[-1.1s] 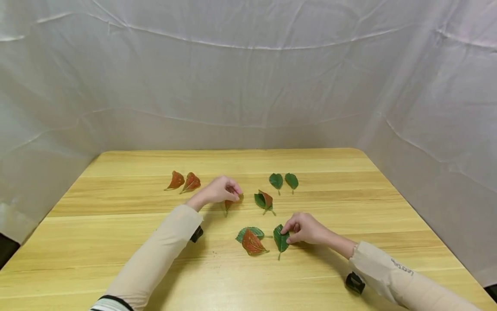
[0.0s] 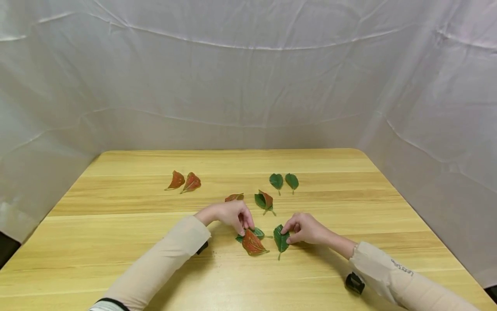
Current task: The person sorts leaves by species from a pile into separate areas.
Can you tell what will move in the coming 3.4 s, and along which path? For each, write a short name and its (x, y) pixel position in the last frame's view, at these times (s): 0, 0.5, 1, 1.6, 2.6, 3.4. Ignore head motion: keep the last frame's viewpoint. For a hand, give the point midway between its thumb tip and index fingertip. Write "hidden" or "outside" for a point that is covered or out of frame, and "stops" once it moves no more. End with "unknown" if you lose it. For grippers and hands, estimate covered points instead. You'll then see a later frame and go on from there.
red leaf: (252, 244) (255, 243) (255, 230) (253, 217) (229, 180) hidden
left hand: (250, 232) (248, 238) (253, 230) (252, 210) (228, 177) unknown

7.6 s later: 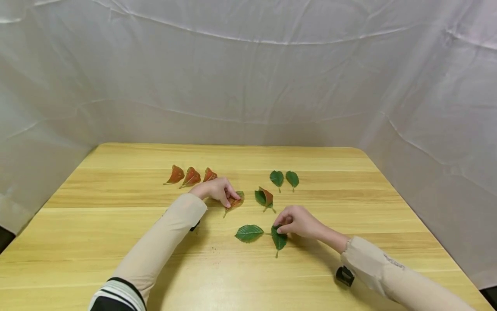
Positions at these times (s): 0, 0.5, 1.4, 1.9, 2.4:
right hand: (277, 230) (261, 226) (250, 236) (250, 228) unknown

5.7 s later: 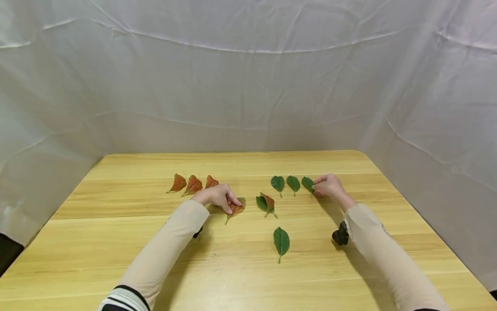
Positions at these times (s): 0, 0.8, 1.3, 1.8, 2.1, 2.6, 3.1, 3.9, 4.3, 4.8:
left hand: (238, 209) (238, 209) (238, 209) (238, 209) (238, 209) (238, 209) (240, 208) (260, 194) (269, 197) (269, 195)
right hand: (315, 186) (311, 193) (303, 202) (295, 211) (290, 219) (284, 231) stops

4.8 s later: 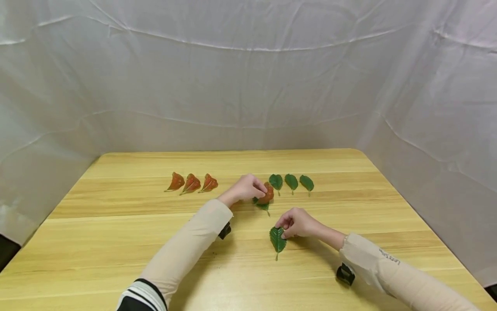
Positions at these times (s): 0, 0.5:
red leaf: (266, 193) (257, 183)
left hand: (267, 194) (256, 183)

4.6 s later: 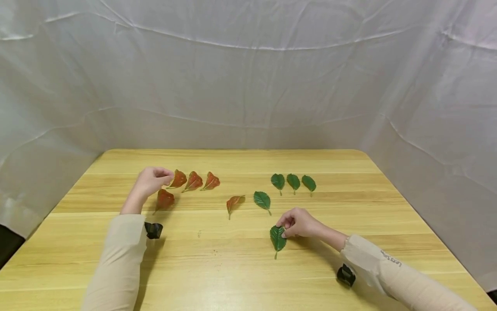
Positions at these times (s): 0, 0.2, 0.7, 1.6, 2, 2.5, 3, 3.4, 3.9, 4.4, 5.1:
left hand: (175, 176) (186, 174) (209, 176) (233, 189) (239, 192) (241, 200) (241, 204) stops
right hand: (282, 233) (282, 233) (282, 233) (281, 232) (281, 232) (281, 232) (281, 231) (278, 225) (271, 203) (267, 200) (266, 202)

